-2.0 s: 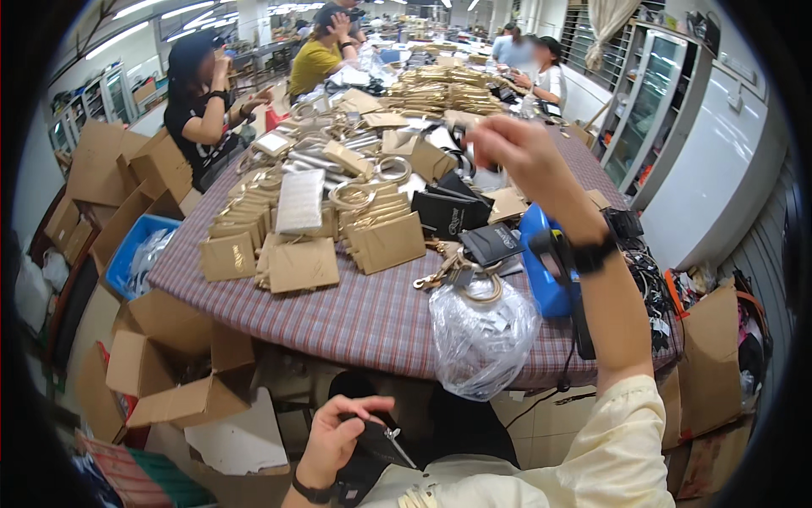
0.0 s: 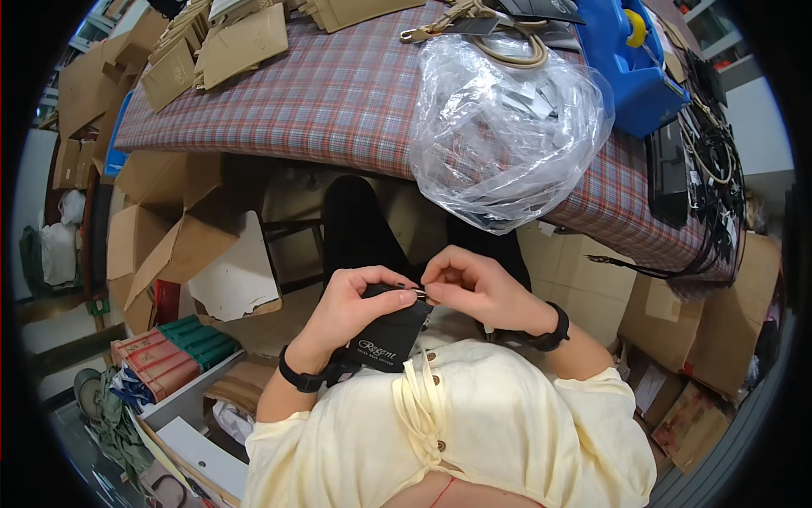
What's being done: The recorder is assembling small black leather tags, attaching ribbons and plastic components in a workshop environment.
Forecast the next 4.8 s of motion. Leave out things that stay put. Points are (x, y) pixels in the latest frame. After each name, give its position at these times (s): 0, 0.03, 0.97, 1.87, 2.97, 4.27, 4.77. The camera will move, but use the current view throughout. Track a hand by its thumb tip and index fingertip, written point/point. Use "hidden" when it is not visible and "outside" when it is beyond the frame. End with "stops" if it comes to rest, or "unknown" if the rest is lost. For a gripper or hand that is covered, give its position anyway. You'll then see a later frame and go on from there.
black leather Regent card holder: (388, 330) (388, 330) (402, 339) (417, 329) outside (421, 338) (358, 311)
left hand: (406, 295)/(408, 289) (406, 296)/(408, 290) (419, 328)/(406, 310) (361, 281)/(371, 273) (357, 267)/(363, 263) (416, 291)/(423, 288) (361, 250)/(371, 247)
right hand: (434, 292)/(427, 279) (433, 291)/(426, 281) (426, 314)/(418, 306) (431, 326)/(443, 315) outside (545, 115)/(540, 110) (528, 83)/(544, 85)

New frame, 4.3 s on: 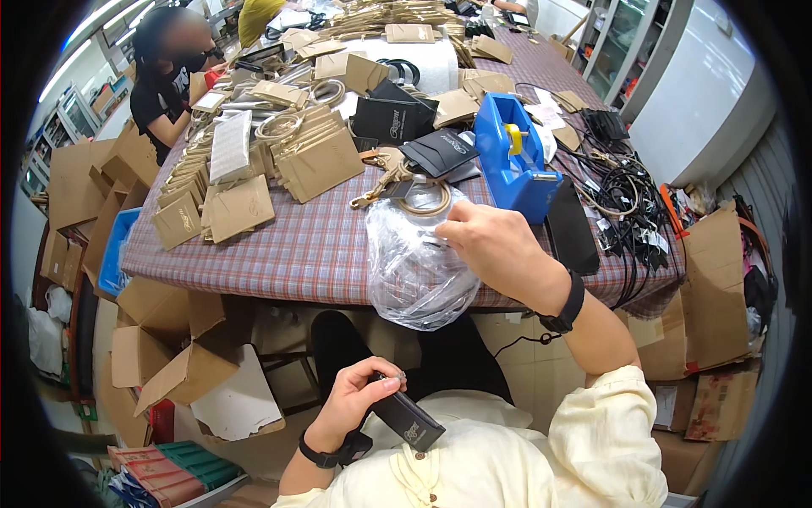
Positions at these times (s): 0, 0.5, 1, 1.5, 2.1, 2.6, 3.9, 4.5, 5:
black leather Regent card holder: (406, 417) (354, 405) (392, 408) (389, 422) (397, 420) (390, 421) (407, 423) (395, 422) (391, 421)
small translucent plastic sleeve: hidden hidden hidden hidden hidden (459, 216) (417, 362) (409, 370) (406, 377)
left hand: (395, 383)/(399, 380) (349, 361)/(356, 358) (381, 366)/(388, 366) (404, 386)/(410, 381) (412, 380)/(418, 372) (399, 373)/(405, 364) (408, 378)/(413, 373) (402, 378)/(403, 375) (396, 378)/(398, 374)
right hand: (456, 238)/(452, 236) (438, 221)/(451, 217) (447, 230)/(458, 233) (456, 236)/(466, 237) (469, 216)/(475, 217) (464, 222)/(456, 214) (419, 379)/(403, 347) (413, 370)/(406, 363) (417, 373)/(406, 364)

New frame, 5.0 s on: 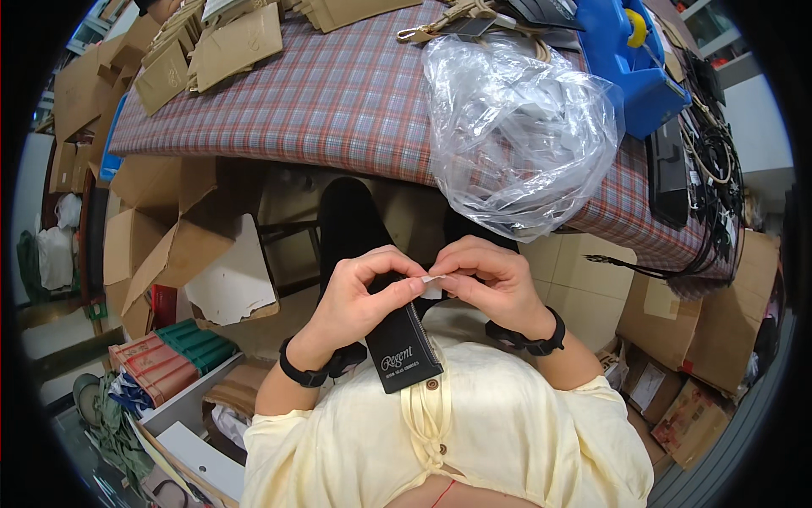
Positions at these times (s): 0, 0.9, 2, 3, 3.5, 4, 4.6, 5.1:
black leather Regent card holder: (400, 343) (390, 348) (390, 340) (392, 312) (383, 306) (350, 301) hidden hidden
small translucent plastic sleeve: (431, 287) (426, 294) (425, 283) (422, 258) (397, 261) (345, 270) (349, 279) (348, 283)
left hand: (418, 286)/(421, 280) (417, 282)/(424, 285) (414, 282)/(413, 278) (412, 257)/(414, 248) (388, 257)/(393, 245) (354, 281)/(350, 252) (353, 276)/(340, 244) (359, 277)/(346, 241)
right hand: (446, 284)/(435, 270) (448, 295)/(434, 285) (445, 271)/(433, 266) (429, 262)/(422, 253) (401, 258)/(394, 255) (352, 257)/(348, 258) (342, 278)/(338, 276) (342, 285)/(342, 286)

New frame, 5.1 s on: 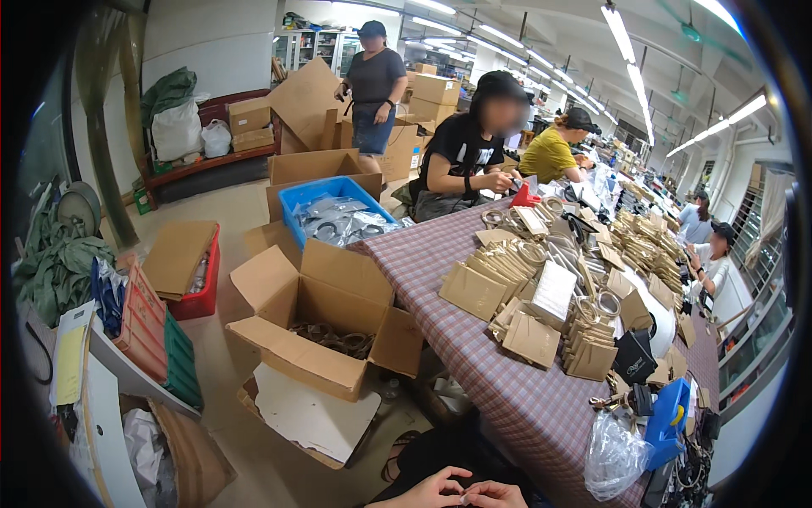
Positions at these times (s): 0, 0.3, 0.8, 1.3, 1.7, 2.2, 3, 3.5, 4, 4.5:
small translucent plastic sleeve: (464, 498) (464, 502) (466, 502) outside outside outside outside outside outside outside
left hand: (467, 498)/(469, 475) (465, 501)/(468, 475) (465, 502)/(470, 476) (469, 506)/(474, 483) outside outside outside (494, 504)/(495, 501) outside outside
right hand: (474, 498)/(471, 498) (474, 500)/(470, 501) (476, 501)/(470, 502) (479, 506)/(476, 507) outside outside outside outside outside outside

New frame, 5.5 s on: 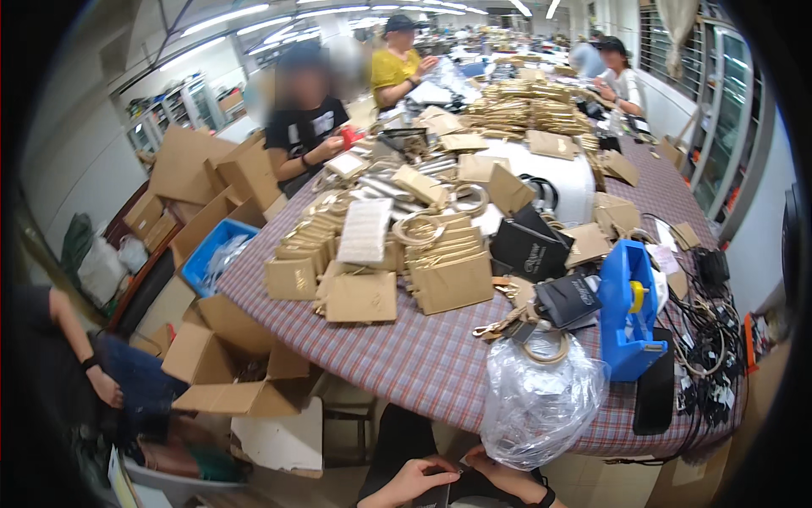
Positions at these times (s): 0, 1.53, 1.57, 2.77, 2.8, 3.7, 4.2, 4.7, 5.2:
black leather Regent card holder: (434, 495) outside outside outside outside outside stops
left hand: (454, 476)/(456, 472) outside/(422, 504) outside/(422, 504) outside outside outside/(438, 501) outside/(441, 506) outside/(442, 505) (440, 504)/(442, 502)
right hand: (470, 461)/(469, 459) (441, 505)/(439, 505) (441, 505)/(438, 505) (456, 505)/(454, 501) (459, 506)/(457, 502) (453, 507)/(448, 503) (449, 507)/(447, 502) (453, 504)/(452, 501) (454, 501)/(453, 499)

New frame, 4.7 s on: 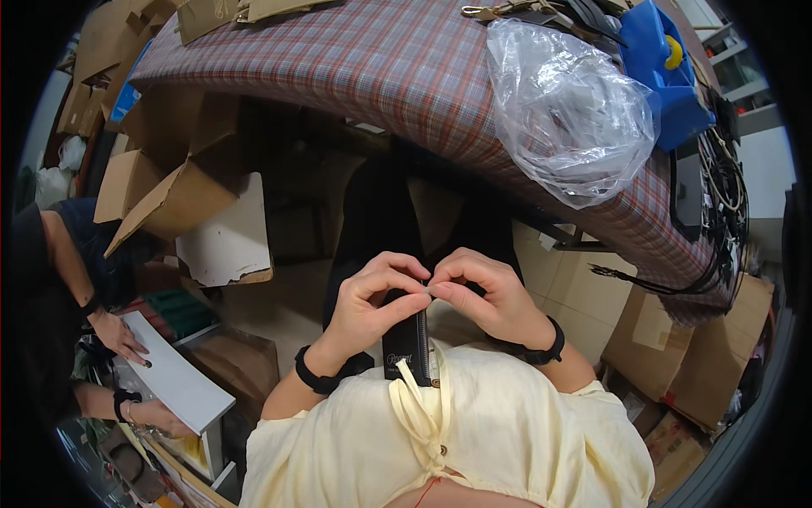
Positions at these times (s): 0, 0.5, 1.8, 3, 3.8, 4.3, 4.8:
black leather Regent card holder: (406, 343) (402, 339) (397, 339) (394, 339) (389, 342) stops
small translucent plastic sleeve: (429, 288) (428, 290) (422, 289) (421, 298) (414, 301) (412, 300) (416, 308)
left hand: (420, 300)/(422, 293) (420, 292)/(422, 289) (417, 302)/(411, 288) (413, 310)/(413, 298) (409, 311)/(408, 300) (404, 312)/(402, 303) (411, 318)/(415, 305)
right hand: (439, 291)/(436, 286) (438, 288)/(436, 285) (434, 292)/(441, 286) (430, 305)/(429, 298) (421, 309)/(423, 303) (432, 306)/(425, 291) (427, 306)/(415, 300)

